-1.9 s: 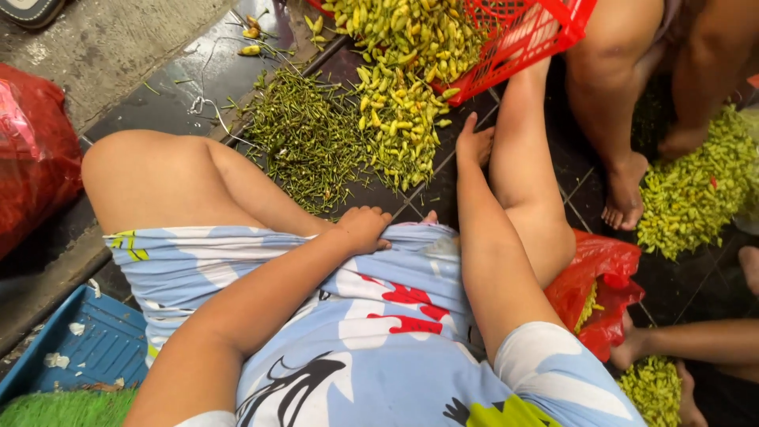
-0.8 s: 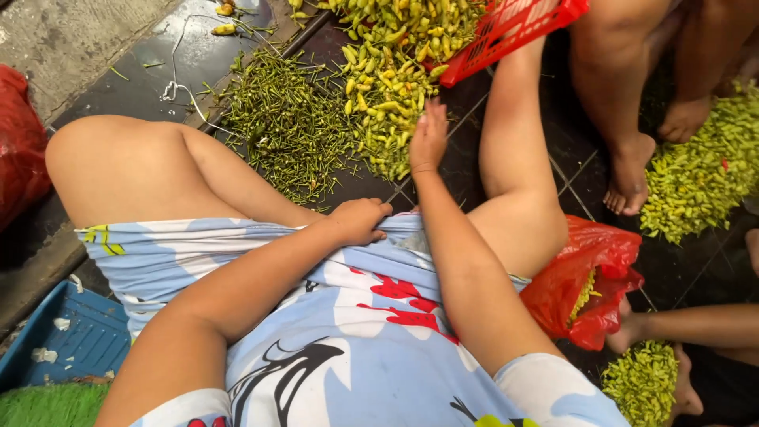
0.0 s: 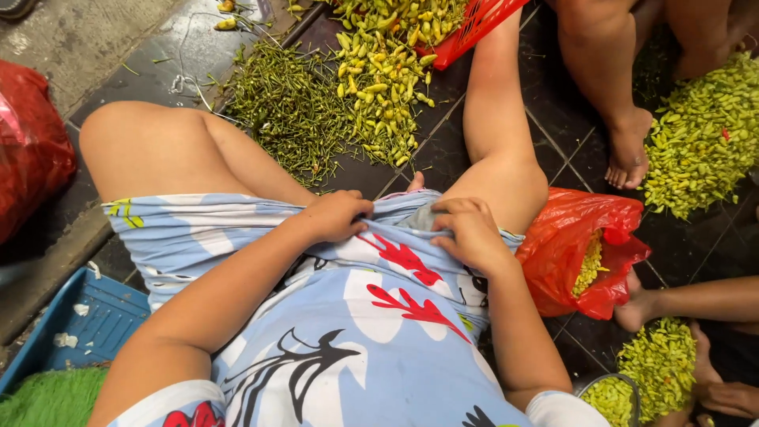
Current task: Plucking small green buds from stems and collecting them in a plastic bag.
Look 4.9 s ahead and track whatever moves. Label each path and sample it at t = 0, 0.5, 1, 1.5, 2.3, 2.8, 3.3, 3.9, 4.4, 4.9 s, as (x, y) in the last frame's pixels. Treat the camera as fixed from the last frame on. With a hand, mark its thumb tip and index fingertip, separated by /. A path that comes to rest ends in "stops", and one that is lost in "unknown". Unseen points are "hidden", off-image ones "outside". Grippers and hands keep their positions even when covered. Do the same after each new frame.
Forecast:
handful of green chili peppers: hidden hidden (375, 125) (370, 142) (360, 141) (354, 141) (349, 141) (343, 132) (347, 145) (337, 146)
left hand: (365, 229)/(369, 219) (360, 213)/(365, 200) (373, 132)/(368, 119) (376, 149)/(376, 141) (359, 124)/(358, 131) (368, 135)/(369, 138) (365, 133)/(367, 137) (343, 131)/(351, 123) (368, 144)/(364, 133) (355, 140)/(353, 132)
right hand: (434, 244)/(434, 233) (398, 112)/(409, 109) (386, 115)/(384, 113) (390, 122)/(384, 127) (455, 85)/(477, 85) (442, 40)/(460, 25) (452, 37)/(462, 15) (414, 106)/(422, 93) (392, 149)/(404, 127) (396, 116)/(395, 99)

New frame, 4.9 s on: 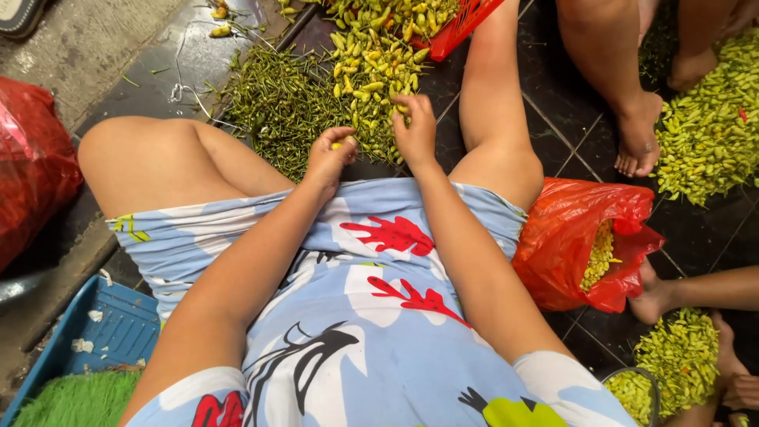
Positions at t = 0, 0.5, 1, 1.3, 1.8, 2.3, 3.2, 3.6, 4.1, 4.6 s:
handful of green chili peppers: (337, 146) (340, 142) (350, 142) (344, 134) (338, 137) (332, 139) (334, 133) (340, 135) (329, 128) (333, 134)
left hand: (355, 139)/(353, 131) (358, 134)/(356, 130) (366, 138)/(362, 131) (357, 133)/(358, 122) (350, 134)/(350, 133) (348, 134)/(346, 131) (352, 126)/(350, 124) (359, 134)/(356, 128) (326, 106)/(327, 116) (348, 122)/(348, 124)
right hand: (395, 113)/(393, 96) (382, 111)/(385, 103) (364, 122)/(364, 126) (385, 113)/(390, 103) (382, 127)/(373, 120) (379, 128)/(374, 125) (357, 126)/(358, 123) (363, 130)/(361, 131) (348, 156)/(349, 149) (352, 132)/(349, 130)

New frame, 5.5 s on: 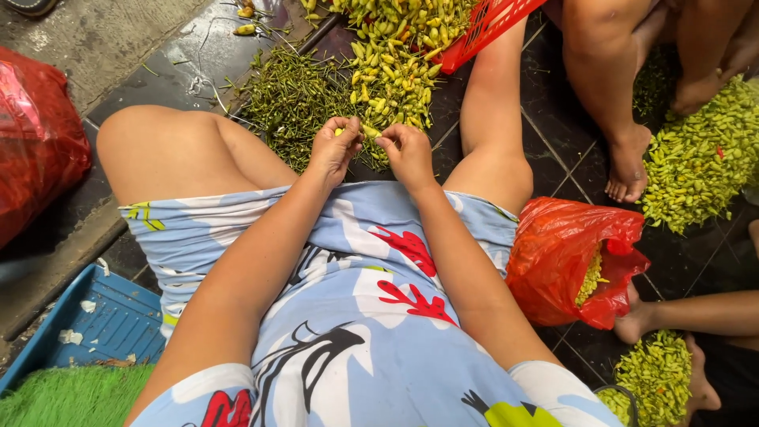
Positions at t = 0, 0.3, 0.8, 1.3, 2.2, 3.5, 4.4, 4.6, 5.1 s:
handful of green chili peppers: (340, 132) (347, 138) (356, 143) (348, 138) (357, 143) (341, 134) (351, 138) (349, 147) (355, 151)
left hand: (358, 116)/(354, 124) (365, 126)/(362, 129) (362, 121)/(359, 125) (371, 130)/(367, 126) (364, 125)/(375, 119) (343, 110)/(346, 114) (369, 130)/(369, 127) (357, 121)/(361, 119) (361, 122)/(364, 120)
right hand: (374, 139)/(381, 137) (373, 141)/(372, 147) (408, 129)/(414, 121) (374, 133)/(378, 123) (398, 131)/(403, 116) (356, 149)/(365, 144) (385, 124)/(381, 124) (420, 116)/(412, 100) (394, 115)/(392, 113)

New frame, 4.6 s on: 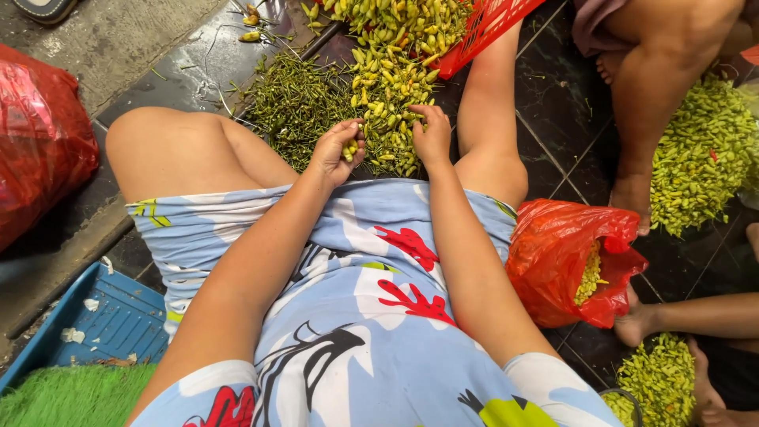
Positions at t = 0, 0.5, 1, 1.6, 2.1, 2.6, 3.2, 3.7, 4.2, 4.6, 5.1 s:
handful of green chili peppers: (350, 149) (355, 153) (354, 146) (349, 153) (355, 144) (356, 149) (390, 158) (569, 236) hidden hidden hidden
left hand: (357, 124)/(361, 122) (361, 125)/(364, 123) (372, 133)/(373, 135) (363, 131)/(362, 130) (375, 132)/(373, 133) (364, 121)/(364, 123) (396, 163)/(419, 139) (380, 224)/(386, 214) (359, 215)/(364, 210) (373, 240)/(365, 234) (383, 212)/(370, 196)
right hand: (418, 120)/(410, 104) (393, 117)/(391, 116) (385, 123)/(383, 127) (397, 123)/(401, 107) (375, 129)/(379, 129) (384, 120)/(386, 111) (393, 132)/(381, 132) (613, 214)/(613, 221) (633, 233)/(648, 233) (438, 164)/(441, 152) (374, 137)/(417, 123)

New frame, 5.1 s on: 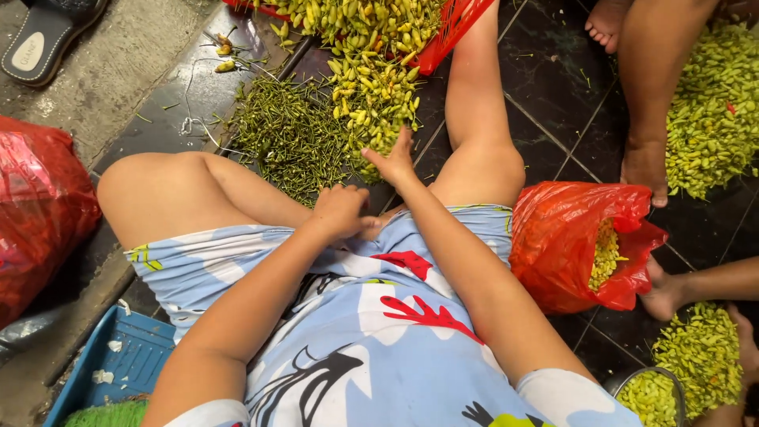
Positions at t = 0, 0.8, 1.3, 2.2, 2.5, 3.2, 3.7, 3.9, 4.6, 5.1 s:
left hand: (378, 223)/(363, 208) (360, 196)/(351, 183) (339, 170)/(341, 169) (350, 147)/(351, 150) (334, 140)/(340, 145) (353, 149)/(353, 152) (350, 152)/(351, 146) (345, 146)/(347, 147) (354, 150)/(355, 145) (359, 153)/(353, 148)
right hand: (359, 148)/(403, 126) (374, 146)/(380, 116) (365, 178)/(360, 161) (361, 158)/(359, 168) (384, 143)/(385, 135) (353, 156)/(351, 153) (397, 132)/(395, 121) (378, 148)/(381, 136) (357, 152)/(362, 135) (368, 136)/(364, 146)

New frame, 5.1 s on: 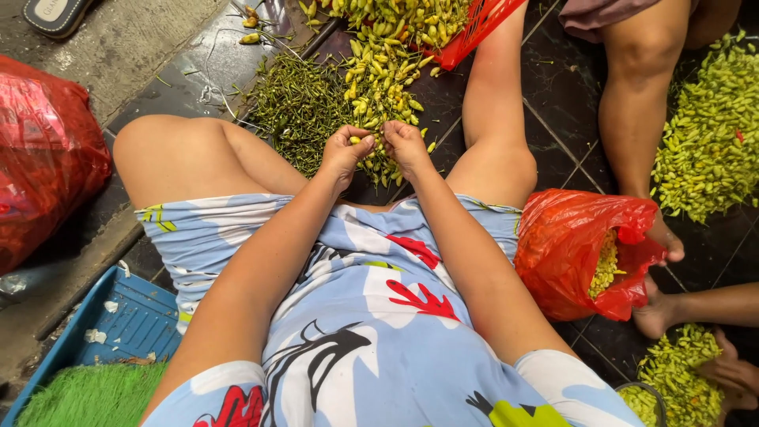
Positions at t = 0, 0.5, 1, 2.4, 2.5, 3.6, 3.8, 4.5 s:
handful of green chili peppers: (356, 140) (354, 140) (352, 141) (360, 143) (362, 139) (360, 146) (365, 155) (357, 147)
left hand: (374, 137)/(368, 132) (357, 130)/(357, 132) (366, 129)/(368, 133) (374, 131)/(377, 135) (362, 126)/(369, 130) (381, 142)/(380, 142) stops
right hand: (385, 121)/(379, 130) (366, 120)/(366, 112) (370, 130)/(369, 126) (405, 111)/(408, 102) (414, 109)/(411, 90) (387, 123)/(388, 130) (419, 108)/(416, 90) (373, 151)/(378, 162)

